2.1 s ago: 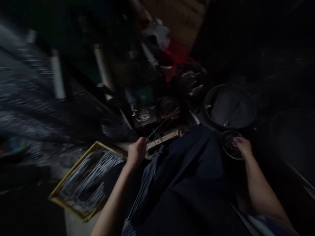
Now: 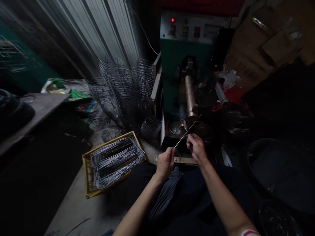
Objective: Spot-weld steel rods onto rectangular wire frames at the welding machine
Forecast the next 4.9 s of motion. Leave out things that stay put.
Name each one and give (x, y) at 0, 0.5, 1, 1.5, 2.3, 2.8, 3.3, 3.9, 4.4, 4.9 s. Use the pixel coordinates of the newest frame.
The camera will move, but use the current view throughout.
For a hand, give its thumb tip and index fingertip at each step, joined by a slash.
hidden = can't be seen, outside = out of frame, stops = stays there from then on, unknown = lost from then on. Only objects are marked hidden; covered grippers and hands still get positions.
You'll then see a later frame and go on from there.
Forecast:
rectangular wire frame with crossbar: (186, 133) (184, 134) (188, 133) (189, 130) (160, 156) hidden hidden hidden hidden hidden
left hand: (174, 150)/(175, 153) (174, 149)/(175, 152) (176, 147)/(177, 151) (177, 141)/(178, 145) (150, 162)/(151, 162) unknown
right hand: (188, 136)/(189, 139) (188, 135)/(189, 137) (190, 134)/(191, 138) (192, 130)/(192, 134) (188, 197)/(186, 197) (181, 198)/(181, 198) (182, 195)/(180, 195) (259, 172)/(257, 170) (253, 169)/(256, 174) (258, 172)/(263, 171)

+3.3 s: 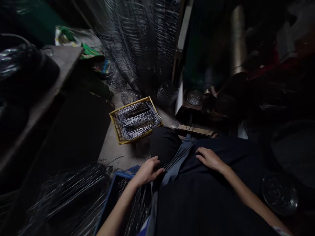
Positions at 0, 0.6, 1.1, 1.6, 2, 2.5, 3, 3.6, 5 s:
rectangular wire frame: hidden hidden (219, 132) (233, 125) (215, 157) (215, 146) (211, 144) (209, 142) (216, 140)
straight steel rod: hidden hidden hidden hidden hidden outside (243, 140) (242, 140) (248, 141)
left hand: (161, 164)/(156, 167) (166, 135)/(164, 137) (194, 125)/(194, 126) (194, 143)/(190, 139) (184, 176)/(176, 158) (180, 169)/(172, 151) (182, 166)/(173, 148) (181, 166)/(170, 148) (185, 163)/(177, 144)
right hand: (197, 156)/(195, 155) (283, 151)/(281, 149) (271, 148)/(272, 152) (277, 151)/(282, 151) (300, 157)/(297, 152) (311, 177)/outside (242, 171)/(241, 155) (241, 172)/(239, 156) (245, 174)/(245, 157)

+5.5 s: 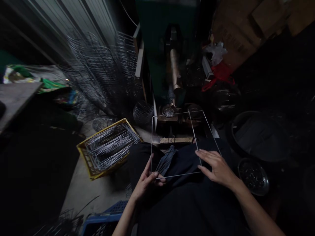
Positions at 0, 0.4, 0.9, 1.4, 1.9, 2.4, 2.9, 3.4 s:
rectangular wire frame: (185, 143) (189, 144) (185, 142) (184, 141) (183, 140) (178, 123) (171, 90) (169, 88)
straight steel rod: (195, 139) (177, 136) (183, 140) (183, 140) (183, 137) (179, 123) (170, 89) (168, 86)
left hand: (159, 172)/(152, 157) (163, 171)/(156, 157) (158, 174)/(150, 159) (158, 177)/(148, 159) (157, 176)/(147, 159) (158, 156)/(147, 142) (153, 113)/(145, 103) (151, 109)/(143, 100)
right hand: (200, 165)/(194, 152) (185, 170)/(179, 156) (190, 175)/(184, 158) (192, 177)/(185, 161) (192, 176)/(185, 160) (186, 154)/(183, 139) (181, 110)/(181, 101) (179, 105)/(180, 98)

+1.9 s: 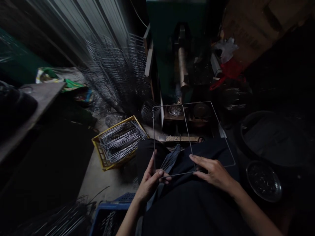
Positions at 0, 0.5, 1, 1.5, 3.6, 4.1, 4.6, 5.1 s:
rectangular wire frame: (189, 138) (184, 121) (179, 88) (177, 86) hidden (197, 121) (184, 118) (178, 113)
straight steel rod: (188, 135) (185, 121) (178, 87) (176, 84) hidden hidden hidden hidden
small metal piece: hidden hidden hidden hidden hidden (265, 155) (184, 120) (179, 115)
left hand: (163, 170)/(154, 154) (164, 151)/(154, 138) (160, 110)/(153, 100) (159, 107)/(151, 98) unknown
right hand: (197, 173)/(190, 157) (191, 151)/(189, 137) (188, 108)/(188, 99) (186, 103)/(187, 96) (256, 176)/(257, 178) (266, 159)/(264, 157) (186, 119)/(186, 121) (179, 114)/(181, 117)

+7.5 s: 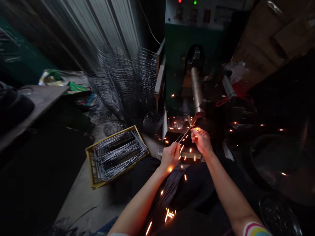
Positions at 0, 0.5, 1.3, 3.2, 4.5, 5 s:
rectangular wire frame: (188, 132) (196, 125) (181, 147) hidden hidden hidden
left hand: (179, 146)/(180, 151) (182, 138)/(181, 143) (174, 153)/(177, 153) unknown
right hand: (193, 130)/(193, 132) (198, 127)/(198, 131) (188, 184)/(188, 185) (279, 197)/(280, 198) (258, 166)/(260, 167) (267, 162)/(266, 160)

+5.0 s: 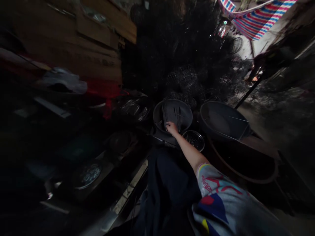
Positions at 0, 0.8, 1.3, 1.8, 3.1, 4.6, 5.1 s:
rectangular wire frame: hidden outside outside (152, 202) (128, 209) (107, 230) (105, 230)
straight steel rod: hidden hidden hidden hidden (111, 224) outside outside
right hand: (164, 126)/(164, 124) (168, 133)/(168, 128) (160, 136)/(161, 130) unknown

